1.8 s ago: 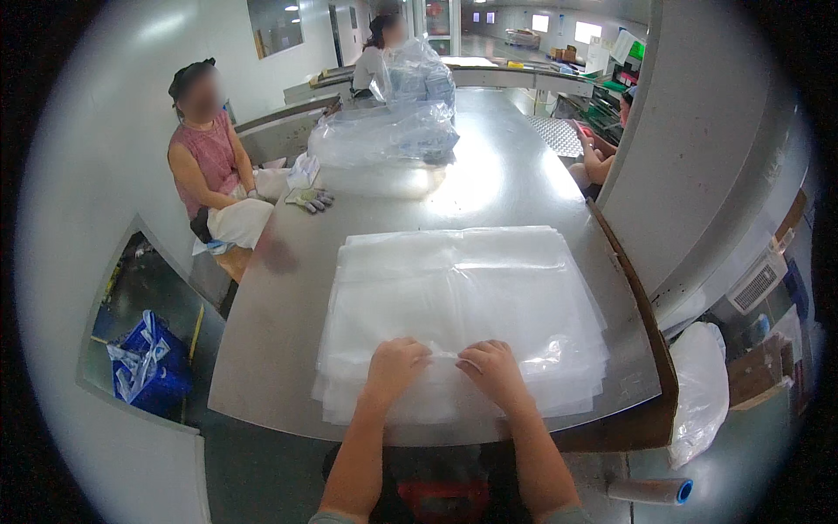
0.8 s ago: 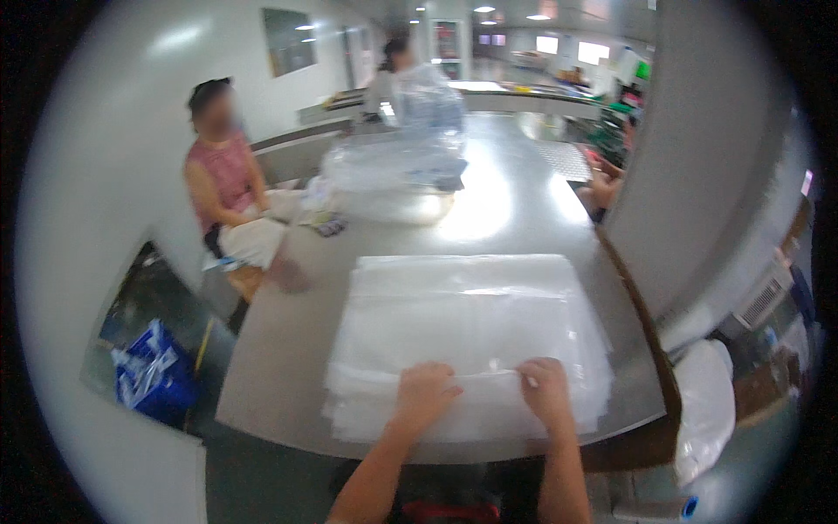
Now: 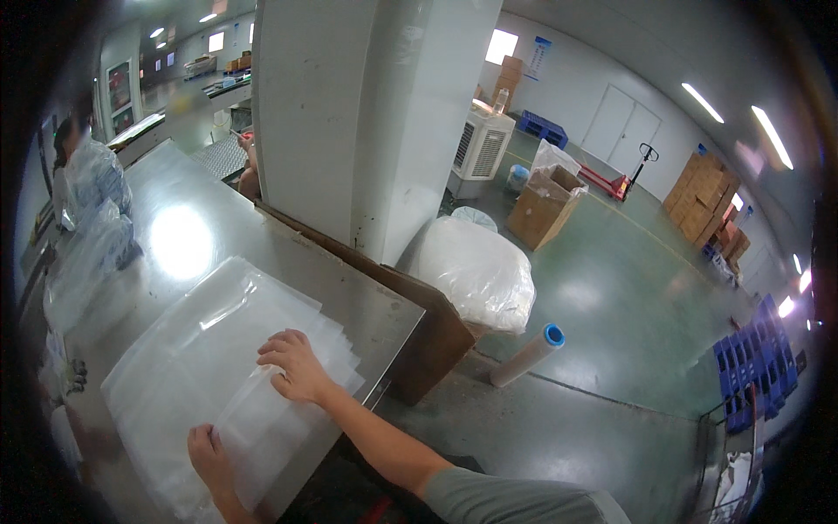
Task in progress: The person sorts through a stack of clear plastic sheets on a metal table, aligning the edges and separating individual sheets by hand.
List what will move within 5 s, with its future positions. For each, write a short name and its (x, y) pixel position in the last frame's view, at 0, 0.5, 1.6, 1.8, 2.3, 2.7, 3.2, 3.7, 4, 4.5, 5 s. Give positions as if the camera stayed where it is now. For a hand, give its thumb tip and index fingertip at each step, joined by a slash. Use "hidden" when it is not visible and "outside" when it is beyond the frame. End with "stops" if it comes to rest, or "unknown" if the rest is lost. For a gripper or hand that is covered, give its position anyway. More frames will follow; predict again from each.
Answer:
clear plastic sheet: (209, 351) (212, 353) (220, 350) (206, 359) (178, 382) stops
left hand: (212, 433)/(211, 432) (216, 440)/(214, 433) (230, 435)/(222, 427) (225, 433)/(222, 431) (222, 435)/(216, 433) (232, 428)/(228, 428) (203, 449)/(199, 449) (162, 490)/(161, 491) (180, 464)/(161, 459) (217, 438)/(213, 434) (213, 440)/(206, 436)
right hand: (274, 375)/(269, 363) (239, 431)/(233, 409) (246, 416)/(248, 409) (243, 422)/(238, 412) (254, 395)/(251, 389) (244, 423)/(239, 417) (245, 393)/(245, 390) (244, 387)/(244, 382) (231, 412)/(229, 408) (231, 426)/(227, 421) (264, 386)/(259, 380)

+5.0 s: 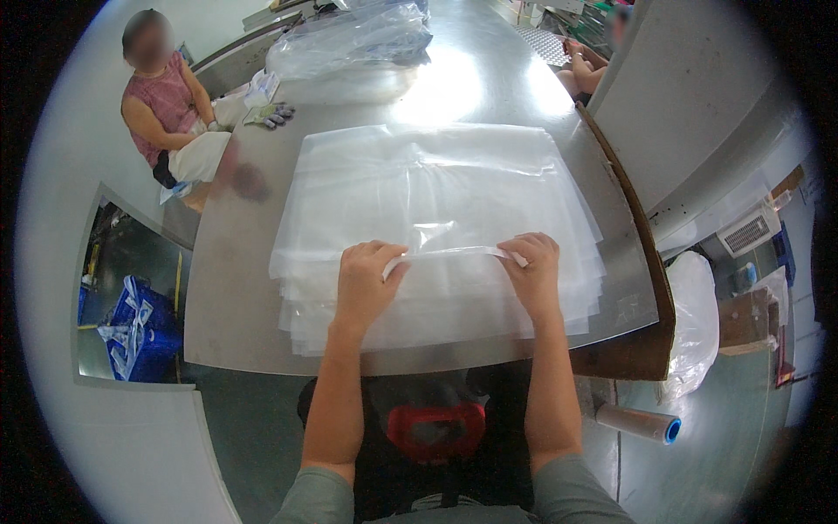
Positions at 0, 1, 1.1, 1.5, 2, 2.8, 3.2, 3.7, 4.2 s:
clear plastic sheet: (427, 187) (413, 191) (413, 190) (409, 190) (408, 185) (436, 189) (438, 187) (429, 195) (425, 194)
left hand: (407, 261)/(402, 251) (453, 271)/(448, 263) (452, 269)/(446, 263) (444, 264)/(438, 259) (427, 255)/(423, 252) (411, 255)/(410, 251) (399, 253)/(396, 252) (355, 269)/(348, 269) (376, 265)/(369, 263)
right hand: (500, 257)/(502, 249) (462, 267)/(464, 264) (465, 265)/(468, 262) (484, 264)/(494, 260) (508, 261)/(516, 255) (536, 235)/(532, 238) (567, 222)/(554, 231) (578, 223)/(566, 228) (433, 266)/(439, 245)

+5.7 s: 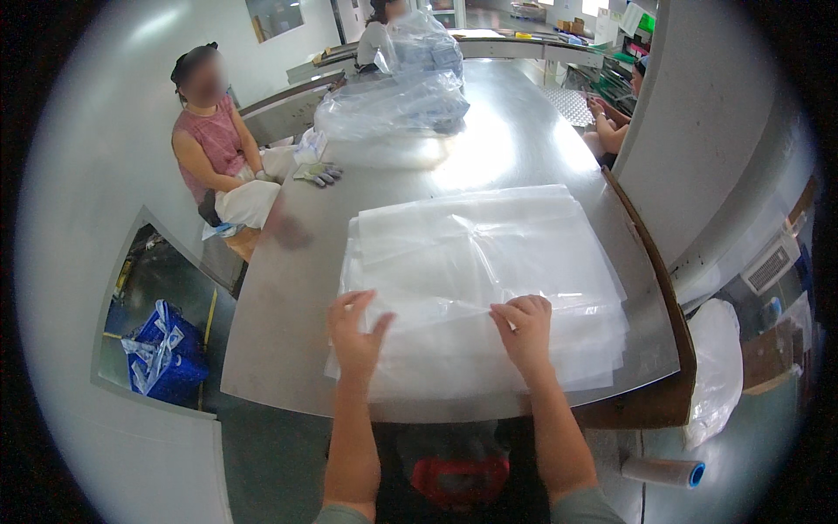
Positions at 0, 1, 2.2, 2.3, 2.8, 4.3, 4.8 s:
left hand: (387, 310)/(368, 295) (443, 328)/(437, 325) (471, 331)/(465, 323) (474, 331)/(467, 326) (472, 334)/(465, 331) (472, 337)/(467, 334) (460, 331)/(457, 331)
right hand: (497, 312)/(499, 308) (492, 328)/(493, 320) (518, 323)/(522, 320) (518, 325)/(522, 321) (518, 330)/(521, 327) (496, 334)/(503, 330) (544, 319)/(549, 318)

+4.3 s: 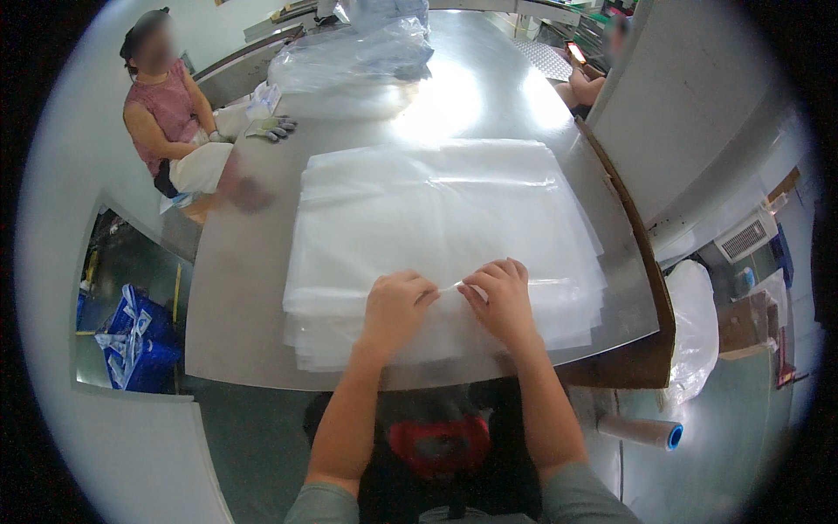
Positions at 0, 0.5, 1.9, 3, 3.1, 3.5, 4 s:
right hand: (463, 290)/(471, 286) (514, 273)/(520, 272) (569, 251)/(567, 248) (527, 265)/(561, 239) (520, 268)/(545, 245) (468, 293)/(471, 280) (463, 284)/(460, 282)

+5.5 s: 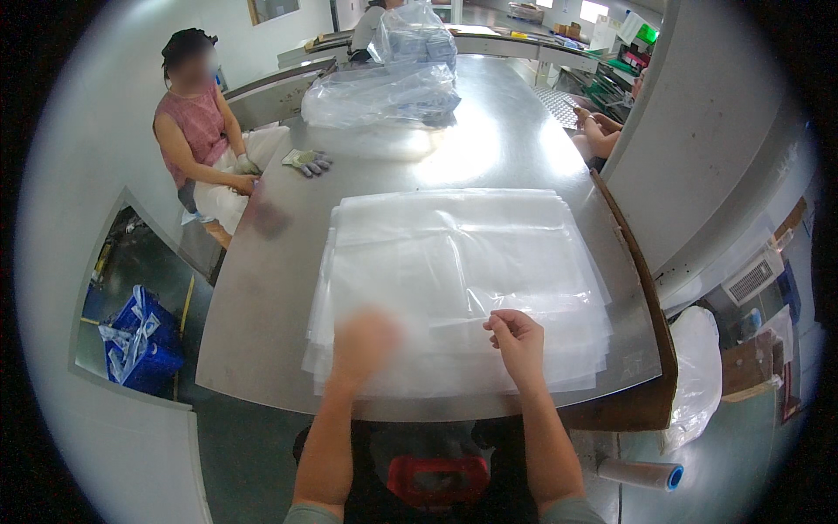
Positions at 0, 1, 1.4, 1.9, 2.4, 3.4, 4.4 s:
left hand: (392, 330)/(387, 330) (329, 320)/(323, 309) (328, 323)/(327, 321) (317, 313)/(314, 307) (323, 315)/(321, 309) (314, 311)/(324, 302) (469, 347)/(456, 311)
right hand: (494, 318)/(490, 317) (497, 318)/(494, 315) (497, 317)/(493, 316) (493, 320)/(490, 317) (493, 320)/(490, 318) (490, 321)/(487, 319) (568, 307)/(588, 294)

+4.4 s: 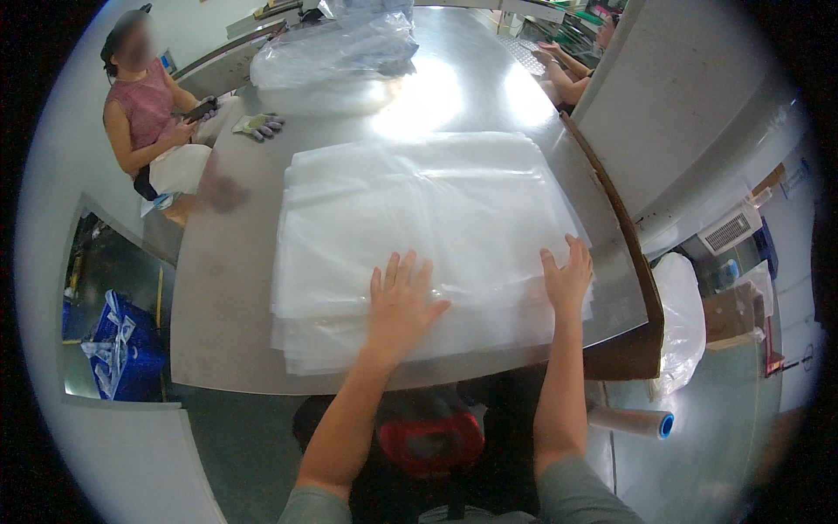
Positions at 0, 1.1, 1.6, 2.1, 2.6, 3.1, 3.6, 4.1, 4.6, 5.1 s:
left hand: (443, 302)/(426, 264) (461, 343)/(454, 293) (466, 344)/(459, 289) (461, 330)/(454, 283) (453, 323)/(446, 280) (459, 321)/(455, 282) (453, 324)/(448, 294) (449, 295)/(437, 287) (443, 294)/(435, 271) (449, 324)/(439, 270)
right hand: (546, 254)/(566, 238) (555, 264)/(576, 254) (554, 264)/(575, 253) (568, 227)/(584, 220) (555, 230)/(574, 228) (563, 229)/(584, 222) (448, 247)/(469, 221) (445, 258)/(458, 229) (444, 271)/(447, 238) (454, 323)/(445, 263)

